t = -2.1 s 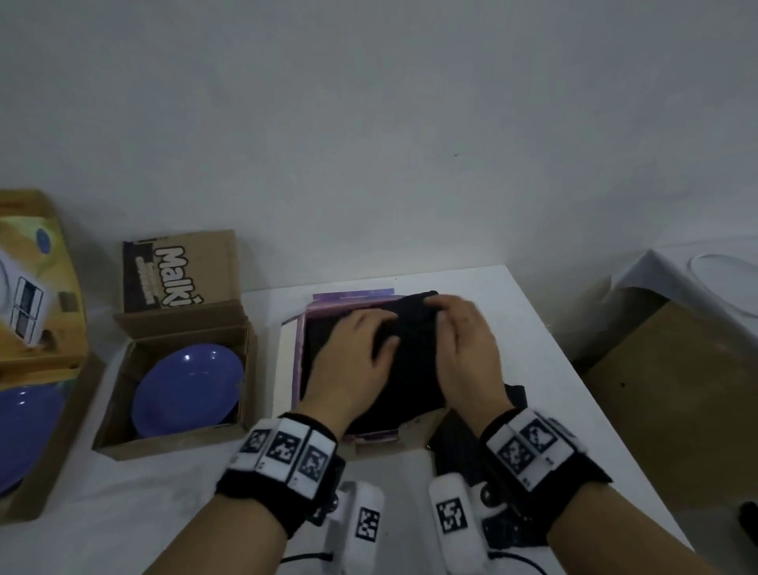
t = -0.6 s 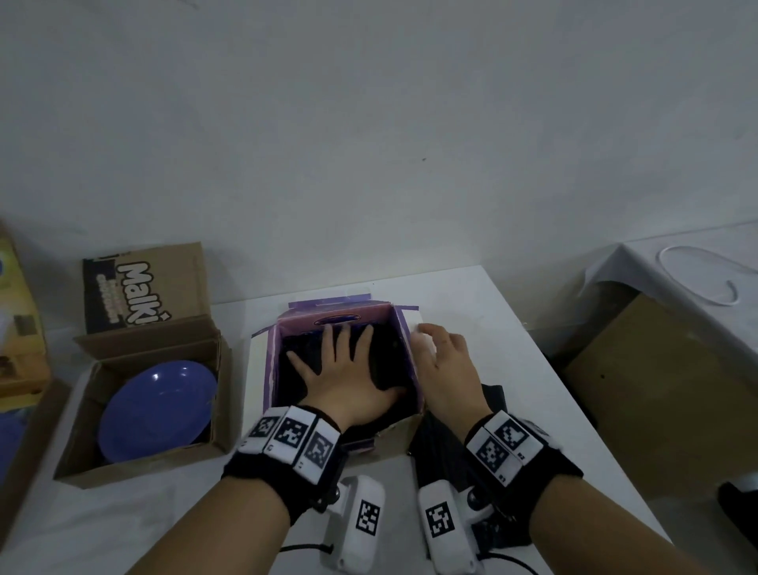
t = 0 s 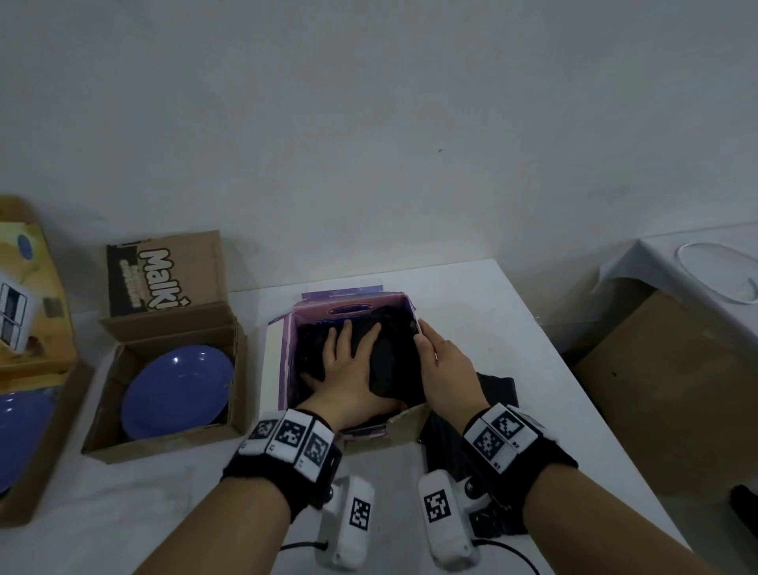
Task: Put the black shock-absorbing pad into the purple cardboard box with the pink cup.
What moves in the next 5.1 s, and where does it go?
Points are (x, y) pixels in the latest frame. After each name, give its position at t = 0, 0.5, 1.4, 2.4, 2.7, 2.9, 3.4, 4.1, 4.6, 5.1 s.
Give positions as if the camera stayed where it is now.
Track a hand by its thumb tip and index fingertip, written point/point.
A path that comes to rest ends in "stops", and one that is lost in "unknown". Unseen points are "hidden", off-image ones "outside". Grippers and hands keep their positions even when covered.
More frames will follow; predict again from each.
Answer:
purple-lined cardboard box: (351, 368) (367, 367) (362, 374) (355, 372) (362, 368) stops
black shock-absorbing pad: (464, 445) (475, 454) (480, 436) (373, 360) (358, 364) (360, 365) (355, 370) stops
left hand: (406, 407)/(380, 322) (315, 340)/(306, 305) (296, 339)/(305, 310) (289, 335)/(287, 306) (296, 332)/(290, 306) (308, 359)/(300, 304) (311, 357)/(302, 309) (307, 362)/(301, 310) (315, 346)/(300, 293) (319, 348)/(318, 329)
right hand: (419, 335)/(417, 317) (434, 416)/(464, 404) (424, 445)/(458, 408) (322, 360)/(320, 313) (309, 414)/(300, 331) (322, 373)/(322, 299) (365, 319)/(361, 329) (344, 406)/(375, 341) (332, 420)/(333, 325) (392, 378)/(365, 312)

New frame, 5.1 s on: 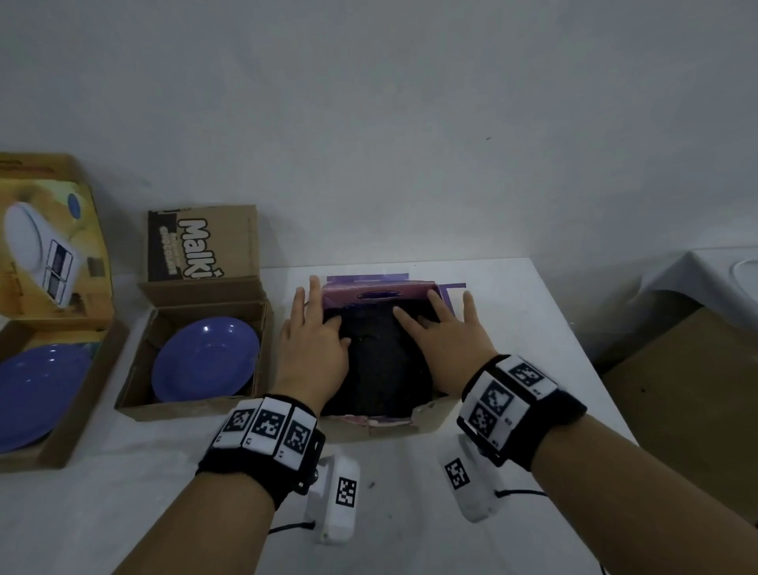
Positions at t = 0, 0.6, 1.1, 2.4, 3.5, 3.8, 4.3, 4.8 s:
left hand: (346, 332)/(346, 313) (327, 315)/(328, 283) (323, 330)/(329, 284) (331, 326)/(333, 283) (335, 331)/(325, 338) (339, 332)/(326, 337) (345, 340)/(317, 299) (362, 340)/(333, 293)
right hand: (417, 370)/(395, 301) (355, 391)/(356, 300) (361, 373)/(365, 300) (440, 323)/(444, 314) (438, 390)/(437, 382) (438, 386)/(444, 380) (433, 386)/(464, 364) (393, 420)/(402, 406)

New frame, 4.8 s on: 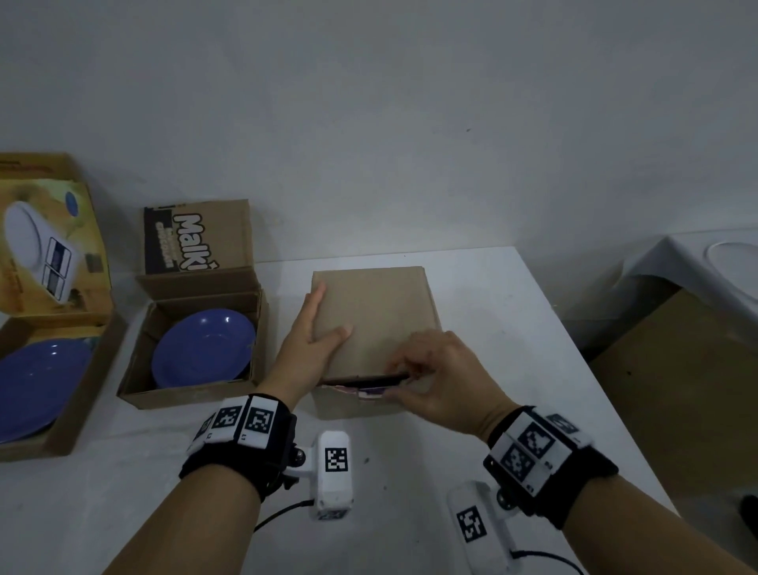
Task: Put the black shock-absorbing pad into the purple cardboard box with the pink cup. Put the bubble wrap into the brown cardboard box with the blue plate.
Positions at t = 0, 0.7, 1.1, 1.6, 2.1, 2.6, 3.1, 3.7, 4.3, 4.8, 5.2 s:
purple-lined cardboard box: (374, 338) (375, 338) (375, 339) (374, 338) (372, 338) (373, 336) (371, 321) (370, 305) stops
clear bubble wrap piece: hidden hidden hidden hidden hidden hidden hidden hidden hidden (161, 469) (184, 342)
left hand: (352, 321)/(325, 279) (349, 324)/(324, 281) (349, 324)/(324, 282) (348, 324)/(325, 281) (348, 322)/(325, 279) (349, 322)/(326, 280) (352, 301)/(328, 276) (297, 295)/(298, 287) (136, 375)/(147, 346) (139, 378)/(139, 335) (155, 381)/(146, 326)
right hand: (383, 391)/(391, 378) (381, 394)/(384, 393) (383, 395)/(387, 396) (375, 380)/(380, 332) (343, 400)/(378, 340) (379, 373)/(378, 326) (377, 349)/(374, 308) (354, 322)/(363, 296) (235, 407)/(215, 393) (145, 484)/(155, 460) (194, 328)/(221, 313)

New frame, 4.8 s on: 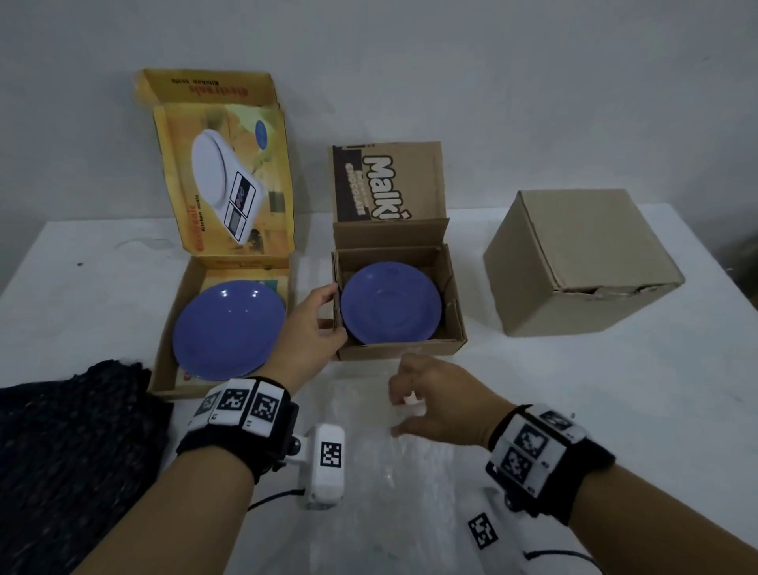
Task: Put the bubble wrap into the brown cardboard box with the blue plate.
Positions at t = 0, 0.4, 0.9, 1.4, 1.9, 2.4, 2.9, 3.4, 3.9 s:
clear bubble wrap piece: (405, 415) (414, 291) (452, 283) (454, 280) (425, 323) (419, 334) (423, 345) (431, 349) (421, 340)
right hand: (393, 428)/(395, 407) (429, 277)/(447, 262) (448, 262)/(437, 248) (464, 271)/(461, 254) (436, 337)/(418, 331) (432, 338)/(437, 342) (444, 340)/(434, 346) (432, 338)/(424, 340) (377, 463)/(353, 394)

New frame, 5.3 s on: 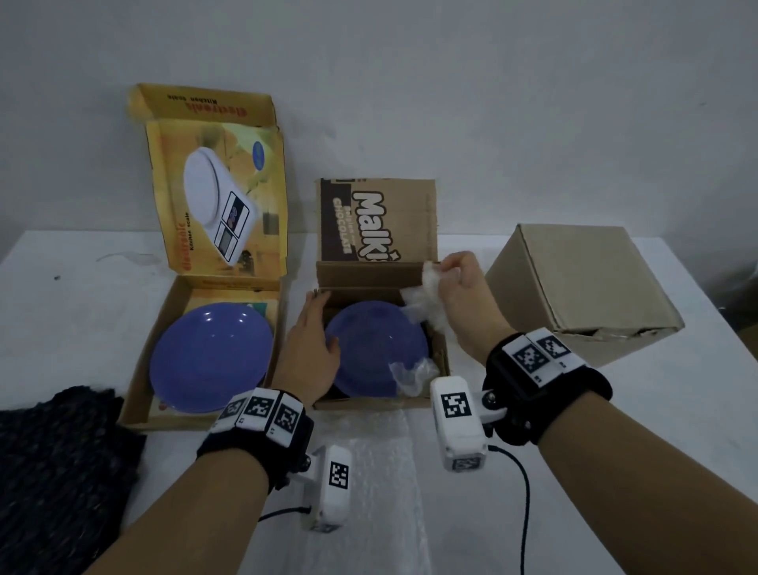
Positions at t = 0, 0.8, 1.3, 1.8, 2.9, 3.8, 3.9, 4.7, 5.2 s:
clear bubble wrap piece: (426, 299) (397, 310) (398, 303) (410, 310) stops
clear bubble wrap piece: hidden hidden hidden hidden (405, 376) (369, 276) (350, 262) (329, 308) (329, 309)
left hand: (335, 334)/(326, 289) (328, 339)/(332, 298) (326, 343)/(333, 301) (327, 336)/(314, 296) (326, 340)/(313, 296) (315, 323)/(315, 299) (315, 323)/(315, 299) (327, 336)/(322, 300) (333, 351)/(318, 299)
right hand: (439, 280)/(437, 268) (429, 331)/(421, 321) (414, 320)/(409, 301) (371, 396)/(367, 390) (426, 333)/(402, 311) (374, 263)/(370, 269) (366, 271)/(361, 254) (341, 309)/(335, 303) (338, 306)/(337, 307)

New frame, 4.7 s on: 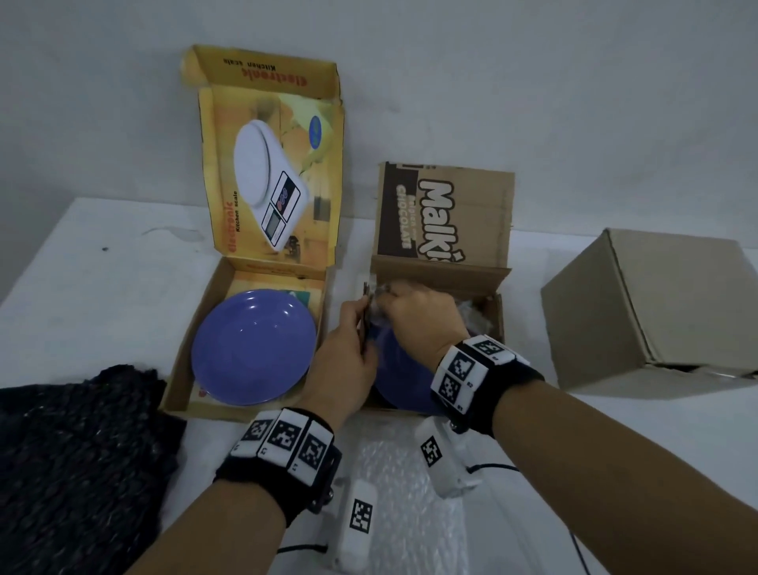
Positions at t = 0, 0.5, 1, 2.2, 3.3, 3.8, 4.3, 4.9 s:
clear bubble wrap piece: (378, 306) (378, 307) (384, 303) (401, 312) stops
clear bubble wrap piece: hidden hidden hidden (439, 489) (453, 328) (380, 352) stops
left hand: (375, 337)/(372, 297) (379, 353)/(368, 296) (377, 355)/(370, 296) (371, 338)/(365, 295) (364, 331)/(371, 300) (362, 332)/(366, 304) (365, 329)/(373, 290) (373, 327)/(377, 285)
right hand: (391, 308)/(384, 300) (388, 305)/(386, 305) (408, 320)/(374, 303) (432, 493)/(432, 482) (490, 309)/(487, 294) (385, 377)/(395, 361) (384, 378)/(395, 376) (372, 387)/(400, 328)

